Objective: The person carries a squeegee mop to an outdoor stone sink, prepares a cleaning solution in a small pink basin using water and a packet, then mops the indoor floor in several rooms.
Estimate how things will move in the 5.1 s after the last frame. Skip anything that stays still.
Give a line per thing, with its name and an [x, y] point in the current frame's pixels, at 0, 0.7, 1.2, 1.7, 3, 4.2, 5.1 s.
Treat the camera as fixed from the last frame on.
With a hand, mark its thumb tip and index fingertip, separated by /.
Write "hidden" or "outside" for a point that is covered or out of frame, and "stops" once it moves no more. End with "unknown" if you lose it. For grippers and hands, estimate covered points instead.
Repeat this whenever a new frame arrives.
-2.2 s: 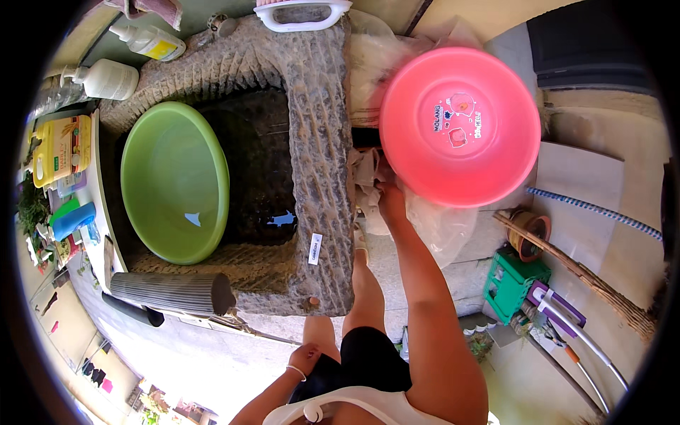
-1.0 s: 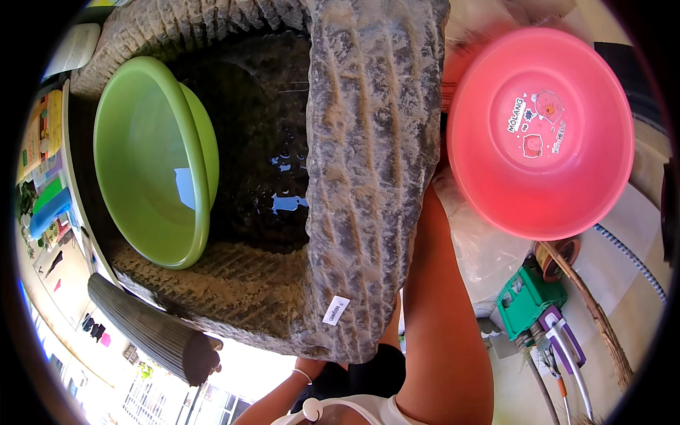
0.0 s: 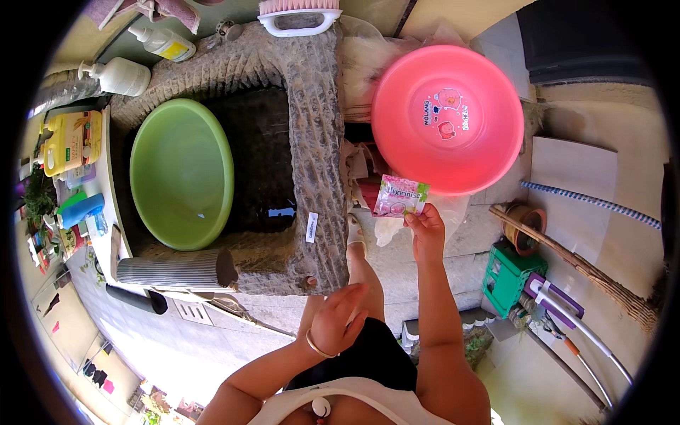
pink sachet: [402, 197] [423, 296] [412, 288] [421, 295] [438, 313] [369, 241] [391, 246]
strip of pink floral sachets: [402, 197] [423, 296] [410, 289] [419, 296] [406, 301] [394, 200] [375, 189]
left hand: [366, 314]/[365, 289] [436, 268]/[432, 271] [428, 263]/[425, 268] [431, 266]/[428, 272] [439, 280]/[434, 282] [379, 211]/[387, 216] [397, 220]/[395, 223]
right hand: [409, 215]/[413, 209] [441, 275]/[439, 249] [431, 271]/[439, 269] [433, 281]/[438, 278] [441, 293]/[439, 290] [380, 241]/[378, 232] [386, 213]/[380, 220]

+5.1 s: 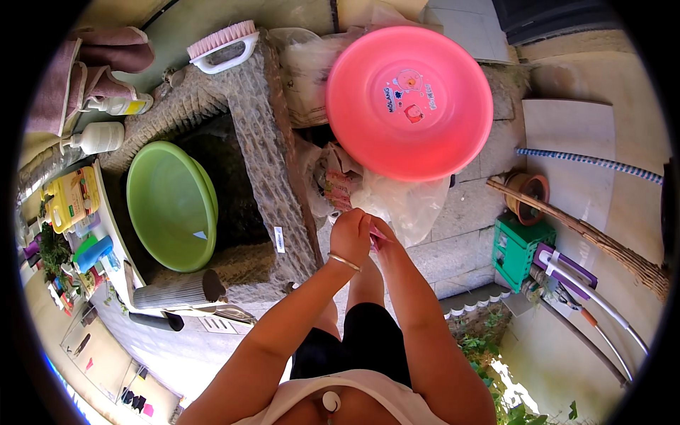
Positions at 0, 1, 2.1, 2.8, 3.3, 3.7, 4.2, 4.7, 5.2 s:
pink sachet: [374, 240] hidden hidden hidden hidden [339, 212] [337, 193] [371, 240] [222, 412]
strip of pink floral sachets: [339, 191] [345, 187] [332, 169] hidden hidden hidden hidden hidden hidden
crumpled beige plastic bag: [327, 173] [327, 173] [320, 162] [327, 168] [324, 167] [326, 165] [320, 161] hidden hidden
left hand: [366, 218]/[365, 220] [382, 215]/[380, 216] [352, 334]/[352, 327] [340, 343]/[338, 342] [337, 341]/[333, 340] [332, 342]/[327, 342] [331, 341]/[327, 340] [329, 338]/[327, 328] [203, 392]/[204, 389]
right hand: [365, 208]/[359, 216] [361, 209]/[355, 211] [334, 174]/[357, 151] [332, 186]/[331, 186] [331, 191]/[332, 188] [336, 188]/[336, 184] [341, 170]/[352, 155] [380, 221]/[380, 207] outside/[204, 402]

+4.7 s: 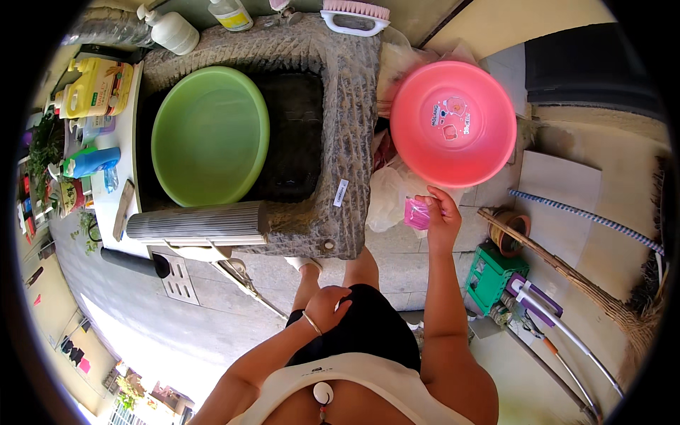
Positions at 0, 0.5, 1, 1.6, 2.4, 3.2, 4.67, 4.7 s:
pink sachet: [416, 214] [295, 349] [180, 408] [149, 416] outside outside hidden hidden
left hand: [349, 303]/[349, 293] [258, 328]/[261, 323] [156, 389]/[158, 386] [125, 408]/[119, 394] [148, 406]/[150, 398] [173, 420]/outside unknown
right hand: [428, 198]/[430, 189] [335, 361]/[307, 322] [179, 422]/[154, 405] [153, 421]/[155, 415] outside [165, 411]/[175, 414] unknown

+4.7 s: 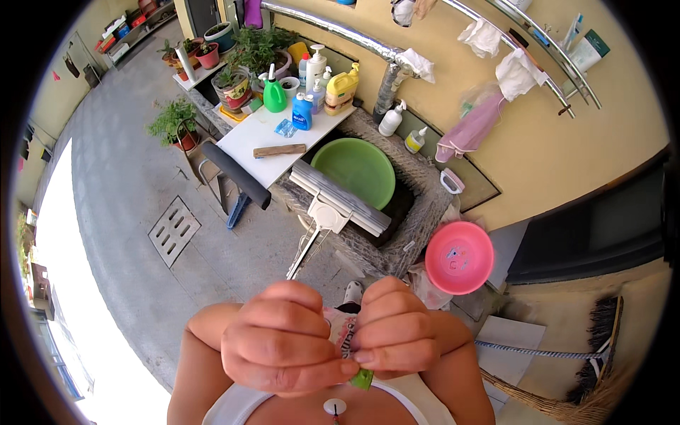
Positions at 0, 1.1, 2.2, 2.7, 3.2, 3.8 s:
pink sachet: [348, 342] hidden [306, 253] [312, 247] [294, 244] [276, 240]
left hand: [341, 357]/[352, 362] outside [307, 235]/[307, 229] [304, 249]/[305, 242] [295, 249]/[299, 240] [273, 244]/[276, 238]
right hand: [362, 354]/[371, 352] [341, 414]/[345, 412] [324, 234]/[326, 234] [314, 239]/[315, 242] [303, 244]/[311, 247] [296, 221]/[297, 218]

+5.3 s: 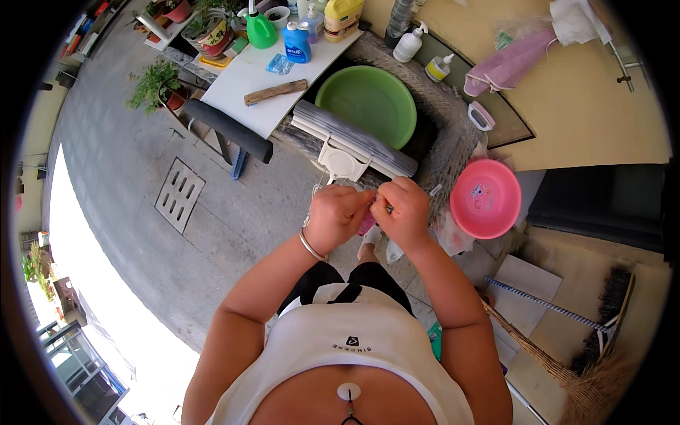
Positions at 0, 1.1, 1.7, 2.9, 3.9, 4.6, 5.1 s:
pink sachet: [367, 221] [290, 212] [339, 166] [305, 131] [383, 171] [377, 172] [427, 131]
left hand: [365, 205]/[372, 196] [287, 207]/[285, 200] [328, 159]/[324, 142] [301, 238]/[301, 237] stops
right hand: [384, 198]/[389, 202] [298, 232]/[297, 190] [339, 163]/[327, 156] [309, 124]/[298, 128] [391, 163]/[377, 163] [384, 165]/[373, 165] [427, 133]/[429, 129]

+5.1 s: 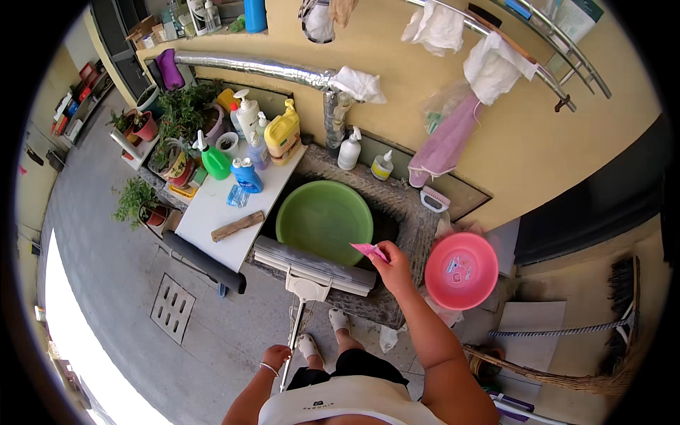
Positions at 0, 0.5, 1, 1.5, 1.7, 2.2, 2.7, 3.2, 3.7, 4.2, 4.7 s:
pink sachet: [370, 252] [450, 100] outside [267, 244] [275, 254] [269, 275] [271, 296] [285, 279] [292, 280] [298, 282] [299, 286]
small rusty blade: hidden hidden hidden hidden hidden hidden hidden hidden [504, 3] [505, 1] [312, 233]
left hand: [288, 351]/[289, 351] [290, 330]/[291, 330] [283, 326]/[282, 326] [258, 233]/[255, 220] [265, 242]/[262, 237] [263, 269]/[261, 260] [270, 283]/[272, 274] [278, 273]/[276, 263] [286, 273]/[282, 264] [285, 277]/[280, 269] [285, 282]/[280, 267]
right hand: [369, 255]/[372, 249] [465, 91]/[462, 84] outside [277, 233]/[275, 229] [284, 241]/[283, 237] [267, 265]/[268, 258] [283, 288]/[278, 286] [420, 112]/[408, 94] outside outside [320, 204]/[308, 210]

